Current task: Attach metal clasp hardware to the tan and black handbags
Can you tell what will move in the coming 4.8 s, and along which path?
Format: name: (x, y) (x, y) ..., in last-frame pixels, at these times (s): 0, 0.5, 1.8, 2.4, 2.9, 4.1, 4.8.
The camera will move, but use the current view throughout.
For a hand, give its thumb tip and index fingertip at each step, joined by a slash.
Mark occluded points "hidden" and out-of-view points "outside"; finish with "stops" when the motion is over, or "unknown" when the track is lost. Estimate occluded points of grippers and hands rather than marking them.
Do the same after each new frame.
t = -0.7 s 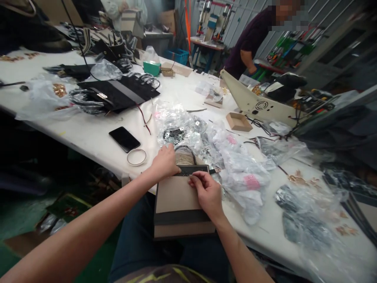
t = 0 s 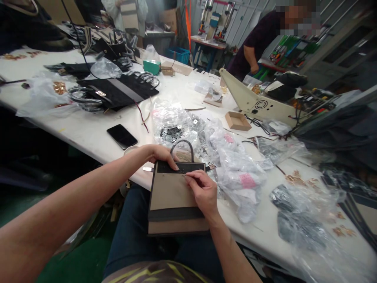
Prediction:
white plastic bag with pink mark: (242, 179) (242, 179) (242, 179) (242, 179) (239, 168) (246, 167) (248, 174)
left hand: (177, 172)/(181, 171) (176, 173)/(178, 171) (181, 173)/(178, 172) (185, 173)/(180, 172) (186, 171)/(179, 169) (182, 175)/(180, 172) (181, 175)/(180, 172)
right hand: (187, 177)/(186, 176) (186, 170)/(182, 174) (185, 180)/(178, 174) (184, 180)/(181, 175) (227, 182)/(252, 169) (251, 178)/(243, 173) (264, 181)/(261, 186)

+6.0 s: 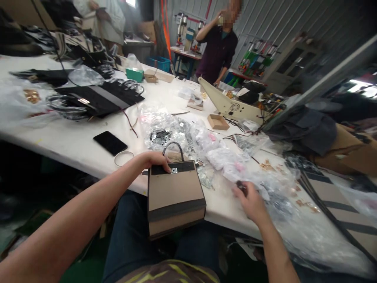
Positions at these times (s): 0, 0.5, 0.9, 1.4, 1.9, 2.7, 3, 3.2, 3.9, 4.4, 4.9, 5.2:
tan and black handbag: (176, 197) (173, 192) (170, 192) (170, 189) (173, 192) (171, 190) (170, 192) (173, 193) (170, 191) (169, 192) (170, 195) (170, 197)
flat black metal tool: (242, 187) (197, 162) (183, 160) (186, 161) (186, 159) (186, 155) (185, 158) (186, 153) (185, 163) (169, 156) (179, 162) (182, 159)
right hand: (232, 185)/(236, 183) (200, 144)/(200, 163) (183, 146)/(186, 164) (185, 149)/(186, 166) unknown

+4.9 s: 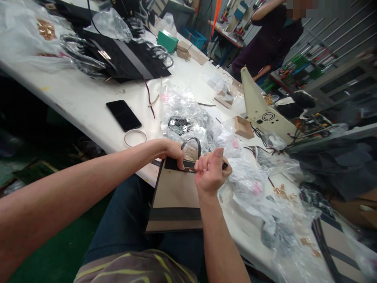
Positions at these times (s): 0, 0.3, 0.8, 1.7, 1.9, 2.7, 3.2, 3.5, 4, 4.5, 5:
tan and black handbag: (178, 195) (178, 197) (178, 196) (183, 202) (184, 221) (180, 199) stops
square metal clasp plate: (186, 169) (186, 170) (186, 168) (187, 173) (187, 194) (184, 171) stops
flat black metal tool: (207, 167) (210, 164) (202, 156) (226, 189) (225, 187) (214, 173) (214, 171) (238, 195) hidden hidden hidden
left hand: (184, 172)/(183, 164) (184, 172)/(185, 165) (183, 172)/(184, 165) (183, 178)/(184, 175) (184, 196)/(186, 189) (185, 166)/(177, 159) (180, 161)/(177, 145) (181, 160)/(179, 137) (183, 163)/(190, 150) (182, 163)/(186, 158) (181, 163)/(185, 157)
right hand: (219, 147)/(209, 169) (226, 136)/(216, 161) (209, 131)/(207, 154) (210, 173)/(208, 171) (210, 189)/(208, 186) (204, 170)/(205, 172) (205, 171)/(210, 164) (232, 185)/(231, 191) (237, 184)/(231, 182) (222, 170)/(218, 170) (234, 167)/(228, 170)

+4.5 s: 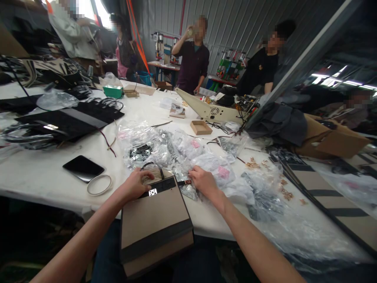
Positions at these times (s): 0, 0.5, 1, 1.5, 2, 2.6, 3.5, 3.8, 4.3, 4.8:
tan and black handbag: (156, 224) (157, 221) (157, 222) (155, 222) (149, 222) (147, 222) (146, 225) stops
narrow metal backing plate: hidden hidden (174, 182) (150, 188) (125, 195) (125, 197) (124, 198) stops
left hand: (150, 187)/(154, 180) (150, 187)/(153, 180) (150, 188)/(150, 181) (135, 189)/(135, 177) (126, 195)/(128, 192) (126, 195)/(128, 197) stops
right hand: (191, 175)/(190, 176) (195, 168)/(194, 173) (175, 179)/(175, 186) (164, 189)/(158, 186) (131, 200)/(126, 198) (126, 202)/(126, 204) (127, 196)/(122, 197) (127, 197)/(123, 197) (128, 203)/(122, 198) (130, 202)/(122, 200)

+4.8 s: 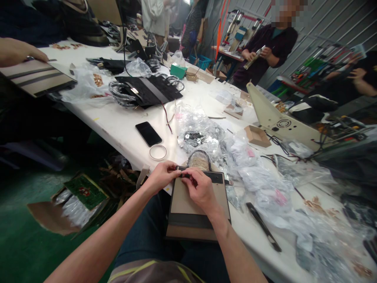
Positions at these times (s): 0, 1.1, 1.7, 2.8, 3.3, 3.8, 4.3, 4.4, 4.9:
tan and black handbag: (197, 206) (203, 207) (202, 208) (192, 206) (192, 208) (187, 204) (191, 208) (189, 205) (192, 203)
flat black metal tool: (263, 226) (256, 210) (300, 237) (195, 169) (194, 166) (190, 166) (192, 165) (192, 166) (193, 155)
left hand: (184, 173)/(181, 174) (191, 176)/(187, 172) (188, 177)/(187, 172) (182, 175)/(188, 172) stops
right hand: (186, 179)/(181, 175) (251, 207)/(250, 206) (296, 206)/(298, 228) (199, 148)/(199, 167) (198, 143)/(200, 165) (195, 143)/(198, 165) (193, 137)/(198, 157) (199, 142)/(200, 164) (201, 130)/(204, 151)

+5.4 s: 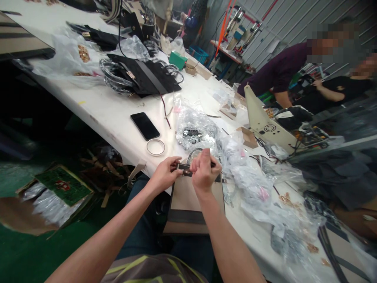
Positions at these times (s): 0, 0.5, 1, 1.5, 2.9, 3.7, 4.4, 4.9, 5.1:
tan and black handbag: (191, 200) (193, 203) (200, 201) (206, 205) (202, 205) (202, 204) (201, 203) stops
flat black metal tool: (200, 168) (210, 164) (234, 192) (251, 212) hidden hidden hidden hidden (248, 208)
narrow metal backing plate: (204, 191) (204, 191) (204, 191) (202, 189) (216, 176) (214, 177) stops
left hand: (181, 172)/(184, 162) (184, 172)/(185, 161) (187, 172)/(187, 162) (197, 167)/(200, 161) (210, 174)/(208, 170) (211, 174)/(209, 170) (211, 175)/(209, 171) (211, 174)/(209, 171) (214, 176)/(209, 170)
right hand: (208, 148)/(202, 168) (217, 139)/(212, 159) (236, 188)/(235, 187) (214, 192)/(209, 194) (227, 180)/(222, 180) (225, 179)/(220, 177) (223, 183)/(220, 179) (231, 184)/(229, 175) (248, 206)/(245, 204)

